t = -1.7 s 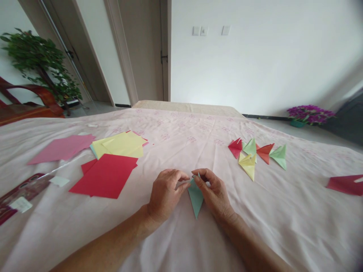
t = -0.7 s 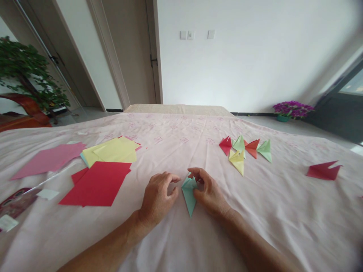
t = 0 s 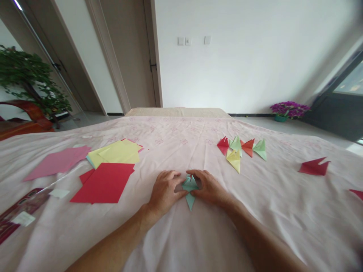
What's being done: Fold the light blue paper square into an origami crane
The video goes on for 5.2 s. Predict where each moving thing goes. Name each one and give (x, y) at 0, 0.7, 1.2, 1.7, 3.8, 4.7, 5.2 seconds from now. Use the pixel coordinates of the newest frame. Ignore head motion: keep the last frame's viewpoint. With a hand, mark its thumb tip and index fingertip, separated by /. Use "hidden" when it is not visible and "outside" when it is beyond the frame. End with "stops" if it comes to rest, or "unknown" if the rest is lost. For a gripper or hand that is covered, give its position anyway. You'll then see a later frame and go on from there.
light blue origami crane: (190, 190) (236, 192) (262, 165) (250, 164) (247, 162) (249, 163) (250, 163)
left hand: (187, 192)/(188, 181) (181, 183)/(182, 177) stops
right hand: (194, 192)/(187, 174) (240, 186)/(238, 185) (262, 159)/(259, 155) (250, 157)/(249, 153) (244, 158)/(243, 155) (249, 158)/(248, 155) (256, 172)/(256, 167)

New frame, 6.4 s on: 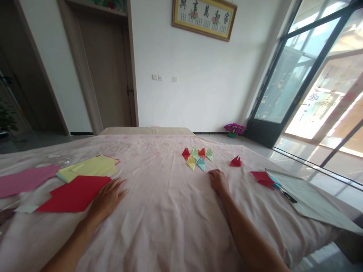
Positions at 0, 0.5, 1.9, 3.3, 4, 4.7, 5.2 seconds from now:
light blue origami crane: (201, 163) (201, 163) (192, 173) (147, 203) (148, 207) stops
left hand: (125, 191)/(125, 181) (121, 193)/(123, 185) (132, 188)/(134, 185) (142, 193)/(143, 196) stops

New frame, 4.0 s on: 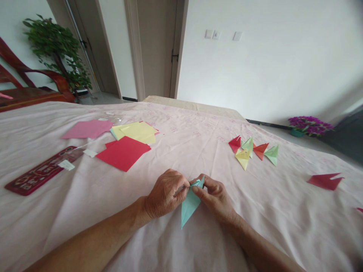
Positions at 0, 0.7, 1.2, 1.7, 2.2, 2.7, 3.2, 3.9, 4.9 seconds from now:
light blue origami crane: (191, 201) (188, 199) (189, 199) (190, 199) (190, 200) (191, 199) (192, 200) (193, 191) (278, 168)
left hand: (187, 186)/(188, 191) (187, 183)/(189, 187) (188, 184)/(189, 189) (191, 183)/(195, 181) (192, 182)/(194, 184) (192, 182)/(194, 185) (193, 183)/(193, 187) (190, 181)/(192, 183) (182, 177)/(186, 176)
right hand: (193, 187)/(191, 190) (194, 183)/(196, 189) (195, 183)/(197, 190) (195, 182)/(199, 190) (197, 183)/(200, 190) (198, 182)/(199, 186) (198, 180)/(200, 186) (195, 184)/(196, 182) (283, 166)/(279, 166)

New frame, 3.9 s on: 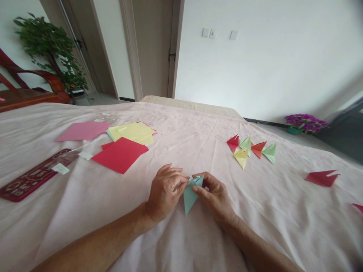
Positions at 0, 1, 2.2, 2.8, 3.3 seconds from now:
light blue origami crane: (191, 193) (276, 167) hidden (255, 163) (256, 164)
left hand: (188, 182)/(190, 184) (180, 178)/(184, 176) (181, 180)/(184, 179) stops
right hand: (193, 185)/(194, 183) (281, 164)/(276, 165) unknown

